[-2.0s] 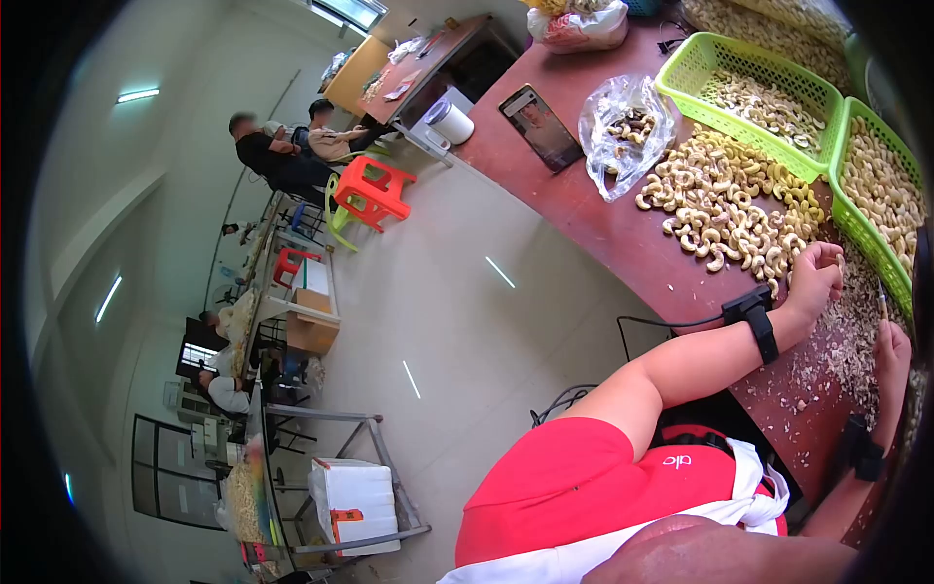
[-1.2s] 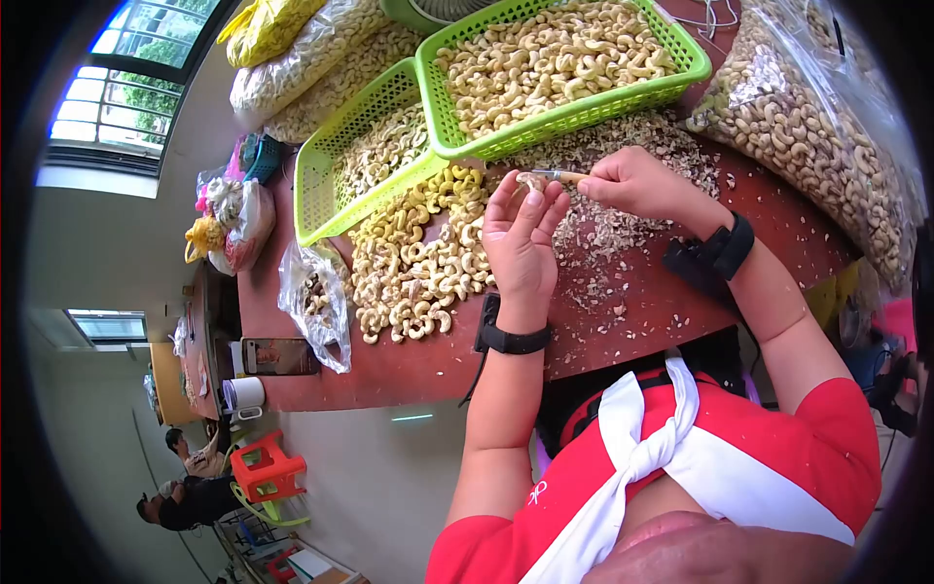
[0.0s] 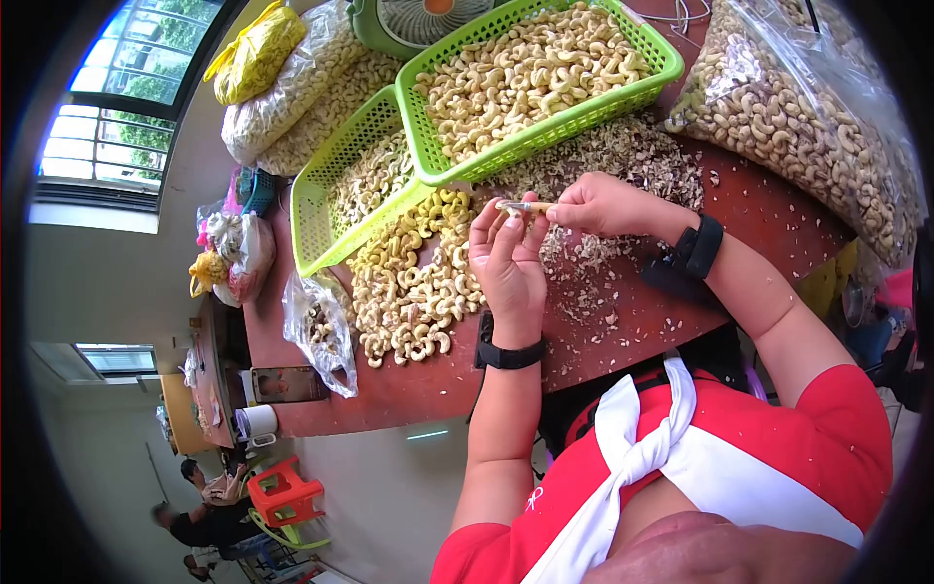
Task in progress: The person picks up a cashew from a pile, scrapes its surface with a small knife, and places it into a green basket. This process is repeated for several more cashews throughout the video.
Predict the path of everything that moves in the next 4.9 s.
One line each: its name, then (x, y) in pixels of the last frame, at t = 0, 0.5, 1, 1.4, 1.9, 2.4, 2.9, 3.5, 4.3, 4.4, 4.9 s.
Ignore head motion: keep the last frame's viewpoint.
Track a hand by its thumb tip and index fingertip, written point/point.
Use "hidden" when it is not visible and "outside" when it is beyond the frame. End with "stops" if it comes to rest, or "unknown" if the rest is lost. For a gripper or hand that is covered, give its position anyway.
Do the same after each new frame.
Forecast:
small wooden-handled knife: (534, 207) (537, 212) (539, 212) (539, 212) (539, 209) (540, 211) (537, 209) (546, 202) (546, 199) (547, 197) (552, 189)
pale cashew nut: (506, 207) (504, 205) (507, 213) (508, 215) (509, 217) (514, 218) (506, 201) (500, 215) (487, 217) stops
left hand: (513, 218)/(497, 203) (511, 218)/(496, 202) (511, 221)/(498, 207) (512, 222)/(500, 207) (512, 223)/(501, 207) (514, 225)/(507, 206) (503, 216)/(498, 198) (505, 226)/(483, 210) (493, 227)/(476, 214) (493, 227)/(477, 214) (500, 228)/(478, 215)
right hand: (548, 214)/(564, 236) (551, 219)/(569, 239) (551, 219)/(567, 237) (552, 218)/(566, 237) (551, 217)/(572, 238) (551, 218)/(569, 237) (550, 215)/(572, 238) (554, 209)/(582, 221) (557, 199)/(584, 214) unknown

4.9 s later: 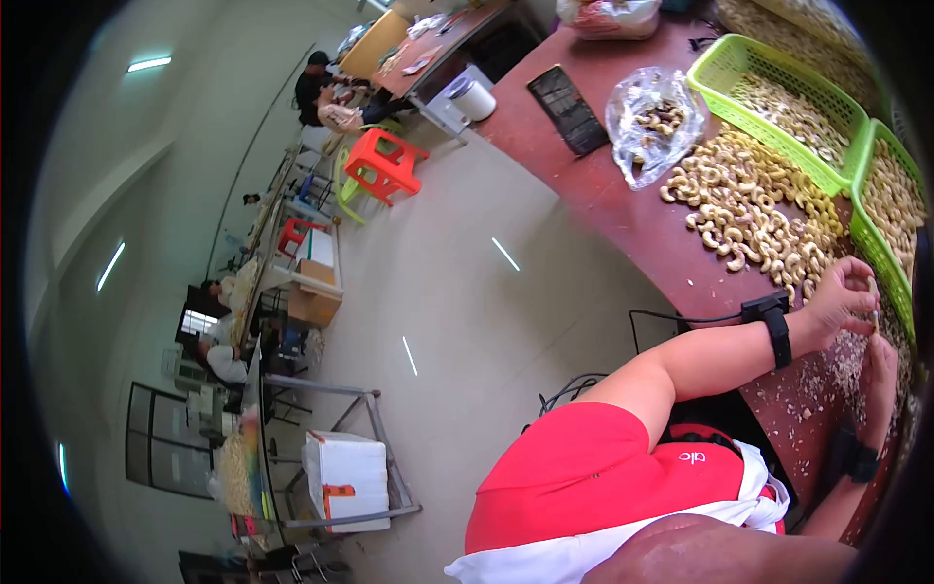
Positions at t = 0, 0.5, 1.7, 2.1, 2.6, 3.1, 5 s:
small wooden-handled knife: (877, 321) hidden hidden (895, 326) stops
left hand: (871, 300)/(867, 272) (869, 298)/(859, 264) (887, 307)/(883, 273) stops
right hand: (877, 335)/(872, 359) (881, 318)/(864, 307) (897, 334)/(888, 332) (895, 337)/(890, 357) (895, 339)/(888, 363) stops

